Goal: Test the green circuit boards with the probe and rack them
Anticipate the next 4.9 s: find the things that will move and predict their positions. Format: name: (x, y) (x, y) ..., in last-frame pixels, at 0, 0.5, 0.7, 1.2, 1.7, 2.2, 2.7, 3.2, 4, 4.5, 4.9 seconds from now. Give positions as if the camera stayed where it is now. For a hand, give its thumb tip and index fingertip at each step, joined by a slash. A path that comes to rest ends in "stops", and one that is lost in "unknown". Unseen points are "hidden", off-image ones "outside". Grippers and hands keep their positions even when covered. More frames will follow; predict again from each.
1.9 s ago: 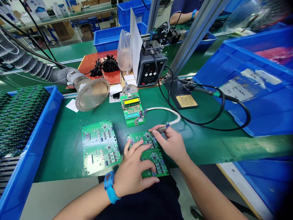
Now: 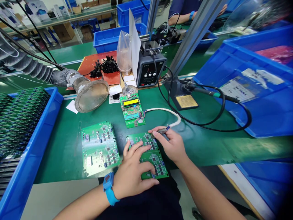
test probe with white cable: (163, 131) (162, 131) (162, 131) (172, 149) (172, 153) (170, 155) stops
right hand: (154, 131)/(152, 132) (154, 131)/(152, 132) (154, 131)/(153, 132) (163, 148)/(159, 147) (164, 154)/(161, 152) (162, 154)/(159, 154) stops

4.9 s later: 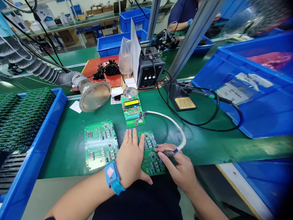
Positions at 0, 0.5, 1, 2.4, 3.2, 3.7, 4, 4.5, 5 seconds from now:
test probe with white cable: (168, 153) (169, 153) (169, 153) (181, 148) (160, 131) stops
green circuit board: (146, 153) (146, 153) (146, 153) (142, 149) (106, 144) stops
left hand: (153, 187)/(143, 134) (153, 186)/(143, 134) (153, 186)/(143, 135) (148, 180)/(139, 130) (159, 180)/(161, 166) (153, 164)/(149, 145) (153, 163)/(149, 146) (146, 161)/(147, 145) (140, 164)/(147, 152)
right hand: (161, 153)/(157, 151) (160, 153)/(157, 151) (160, 152)/(157, 150) (168, 146)/(164, 144) (152, 131)/(151, 130) stops

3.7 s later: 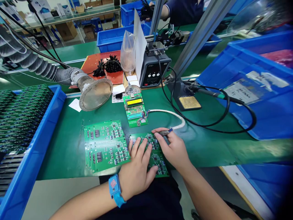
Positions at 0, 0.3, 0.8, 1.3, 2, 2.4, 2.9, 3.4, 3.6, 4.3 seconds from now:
test probe with white cable: (165, 133) (163, 132) (164, 133) (163, 132) (163, 132) (163, 132) (167, 135) (173, 154) (171, 155) (171, 156)
left hand: (157, 167)/(153, 146) (157, 166)/(152, 147) (149, 163)/(151, 146) (144, 166)/(151, 155) (156, 179)/(155, 170) (156, 179)/(153, 170) (155, 178)/(153, 171) (155, 178)/(154, 171) (154, 177)/(154, 171) (165, 199)/(166, 176)
right hand: (157, 133)/(155, 131) (155, 133)/(153, 132) (155, 133)/(153, 132) (155, 133)/(153, 132) (155, 133)/(153, 132) (155, 133)/(154, 132) (159, 137)/(157, 134) (164, 154)/(161, 151) (163, 156)/(161, 153) (162, 157)/(160, 153)

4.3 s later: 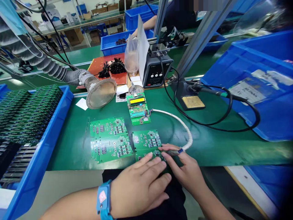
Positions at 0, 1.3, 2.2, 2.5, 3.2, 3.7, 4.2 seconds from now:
test probe with white cable: (173, 152) (173, 152) (188, 144) (168, 130) (163, 131) stops
green circuit board: (111, 140) (111, 140) (111, 140) (105, 138) (103, 139) stops
green circuit board: (149, 151) (149, 151) (145, 157) (105, 137) (103, 139) stops
left hand: (165, 191)/(167, 169) (157, 184)/(149, 134) (148, 190)/(147, 134) (106, 163)/(107, 120) (154, 168)/(160, 159) (157, 171)/(156, 168) (157, 171)/(155, 168)
right hand: (164, 153)/(162, 149) (164, 153)/(162, 149) (175, 142)/(170, 138) (159, 131)/(156, 129) (156, 131)/(155, 131) stops

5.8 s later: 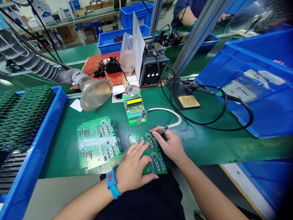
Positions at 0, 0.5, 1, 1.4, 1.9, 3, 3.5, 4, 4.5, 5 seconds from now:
test probe with white cable: (161, 131) (161, 131) (161, 131) (161, 131) (161, 131) (169, 135) (169, 152) stops
right hand: (154, 131)/(152, 132) (153, 131)/(151, 132) (154, 131)/(151, 132) (154, 131)/(151, 132) (154, 131)/(151, 131) (160, 137)/(157, 135) (161, 153)/(159, 150) stops

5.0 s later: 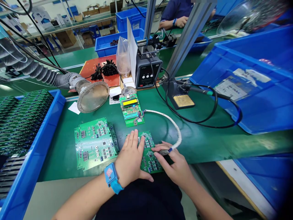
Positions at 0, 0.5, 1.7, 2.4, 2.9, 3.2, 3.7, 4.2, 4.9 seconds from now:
test probe with white cable: (164, 152) (164, 152) (160, 131) (156, 132) stops
green circuit board: (144, 153) (144, 153) (100, 147) (93, 145) stops
right hand: (156, 153)/(154, 150) (156, 152)/(153, 150) (152, 133)/(150, 130) (149, 133)/(147, 131) stops

